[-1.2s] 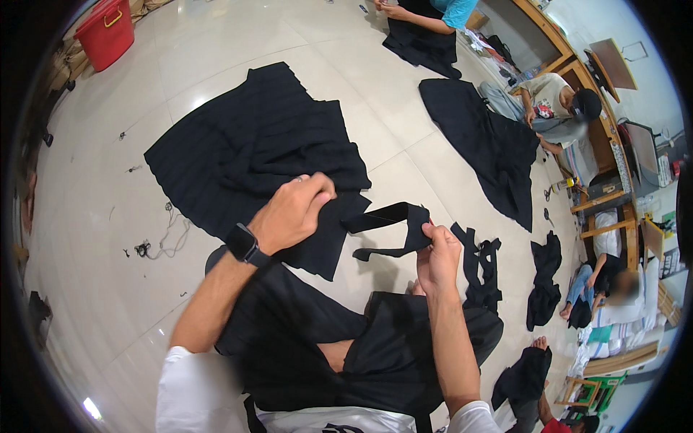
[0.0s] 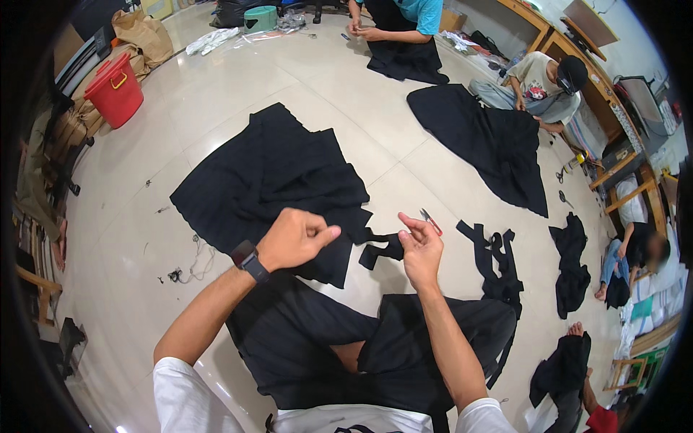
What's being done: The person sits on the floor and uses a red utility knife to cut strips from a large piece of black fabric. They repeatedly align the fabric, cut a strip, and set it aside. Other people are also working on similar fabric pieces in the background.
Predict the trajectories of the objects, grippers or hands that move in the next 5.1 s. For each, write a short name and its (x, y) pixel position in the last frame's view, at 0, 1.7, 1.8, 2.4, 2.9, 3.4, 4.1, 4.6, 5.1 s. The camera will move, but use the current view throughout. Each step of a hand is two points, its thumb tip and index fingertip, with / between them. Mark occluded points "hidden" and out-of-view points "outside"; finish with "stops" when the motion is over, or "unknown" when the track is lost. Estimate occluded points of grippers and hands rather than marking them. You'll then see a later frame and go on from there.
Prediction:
long black fabric strip: (384, 247) (488, 222) (490, 226) (486, 240) (497, 264) (552, 267) (567, 242) (525, 241) (507, 269)
left hand: (337, 232)/(322, 240) (338, 33)/(319, 36) (300, 29)/(283, 36) (92, 112)/(91, 115) unknown
right hand: (400, 232)/(404, 220) (514, 235)/(493, 272) (519, 235)/(503, 270) (506, 243)/(502, 266) (515, 282)/(513, 286) (566, 276)/(560, 287) (591, 242)/(578, 258) (567, 260)/(561, 283) (533, 315)/(527, 324)

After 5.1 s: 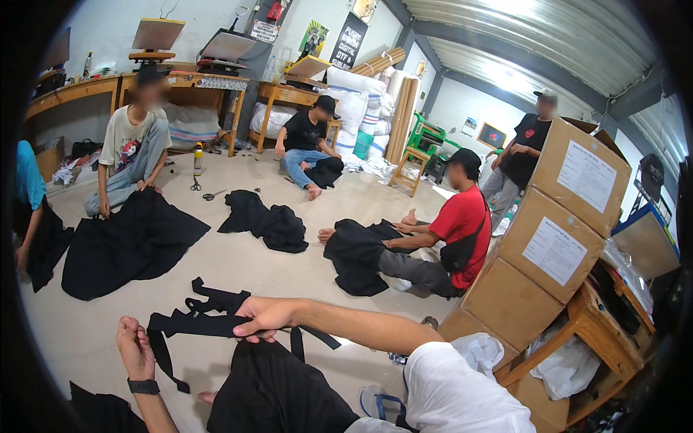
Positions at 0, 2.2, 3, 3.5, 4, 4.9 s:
long black fabric strip: (202, 325) (282, 285) stops
right hand: (235, 334)/(245, 339) (249, 226)/(248, 212) (162, 360)/(168, 375) (147, 372)/(160, 382) (122, 377)/(134, 386) unknown

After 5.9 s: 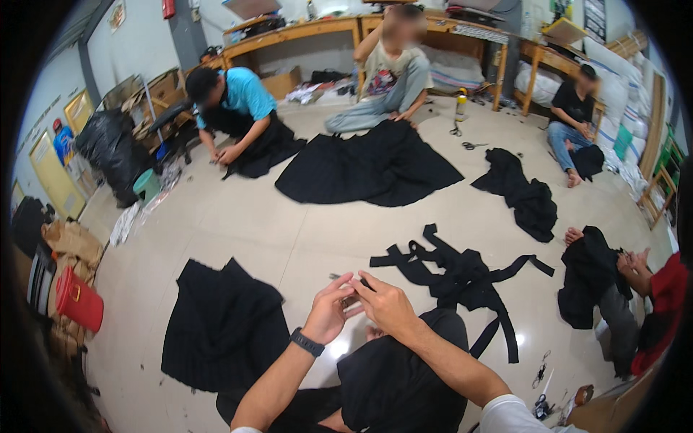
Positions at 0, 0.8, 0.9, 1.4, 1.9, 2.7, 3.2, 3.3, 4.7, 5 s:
tangle of black thread: (322, 314) (366, 309) (366, 305) (539, 290) (602, 399) (561, 418) (564, 393) (564, 393) hidden hidden
left hand: (348, 284)/(353, 275) (352, 275)/(360, 272) (342, 268)/(349, 265) (336, 278)/(339, 272) (284, 295)/(286, 293) (257, 315)/(260, 312) (254, 320)/(257, 317) (255, 320)/(257, 318) (270, 340)/(264, 329) (230, 323)/(220, 314)
right hand: (363, 296)/(353, 278) (363, 312)/(359, 311) (370, 303)/(366, 301) (531, 286)/(532, 284) (594, 400)/(592, 400) (560, 415)/(558, 418) (569, 405)/(565, 410) (566, 412)/(566, 414) (314, 309)/(311, 300) (273, 318)/(265, 301)

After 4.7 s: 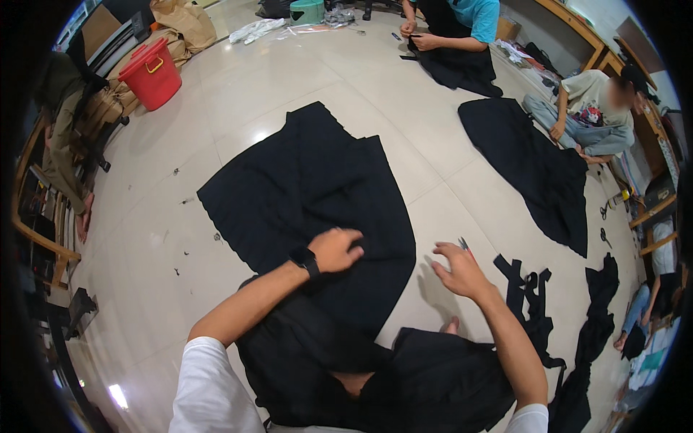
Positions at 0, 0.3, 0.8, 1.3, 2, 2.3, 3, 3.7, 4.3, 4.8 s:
red thread snips: (465, 246) (465, 246) (465, 246) (465, 246) (456, 253) (452, 256) (425, 209) (421, 216) (419, 215) (442, 220)
black pleated fabric piece: (314, 206) (317, 182) (331, 171) (333, 164) (331, 184) stops
left hand: (359, 253)/(358, 235) (321, 197)/(312, 178) (338, 150)/(312, 130) (344, 201)/(323, 167) (371, 275)/(379, 228) (362, 302)/(399, 271) (392, 244)/(394, 217) unknown
right hand: (436, 265)/(437, 251) (373, 229)/(376, 204) (393, 174)/(413, 158) (447, 201)/(454, 193) (460, 267)/(466, 260) (456, 269)/(456, 259) (428, 214)/(432, 210) (419, 222)/(423, 219) (420, 221)/(424, 220) (446, 227)/(455, 229)

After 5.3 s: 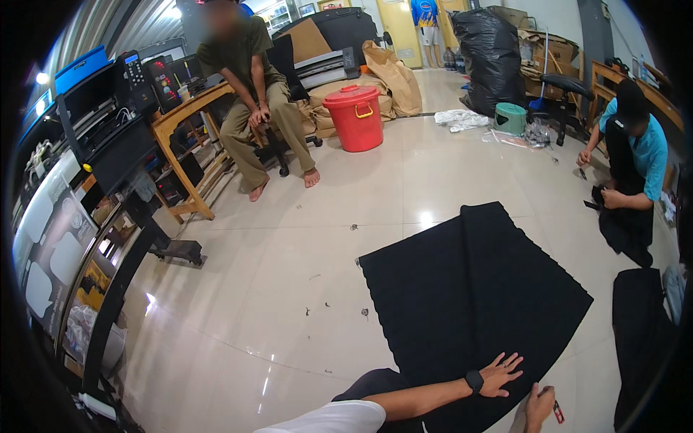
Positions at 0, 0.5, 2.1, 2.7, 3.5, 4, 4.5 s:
black pleated fabric piece: (471, 298) (471, 298) (496, 337) (498, 338) stops
left hand: (504, 396)/(521, 372) (501, 397)/(516, 374) (524, 379)/(527, 374) (524, 376)/(524, 375) (525, 378)/(527, 376) (527, 373)/(527, 373) (527, 369)/(528, 369)

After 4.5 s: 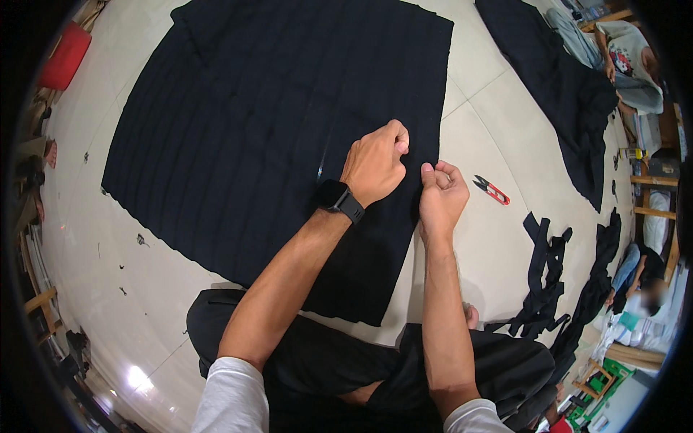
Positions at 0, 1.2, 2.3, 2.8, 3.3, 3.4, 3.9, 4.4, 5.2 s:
black pleated fabric piece: (285, 141) (283, 136) (273, 91) stops
left hand: (397, 144)/(399, 144) (401, 161)/(406, 143) unknown
right hand: (426, 167)/(431, 165) (419, 149)/(418, 149) outside outside unknown

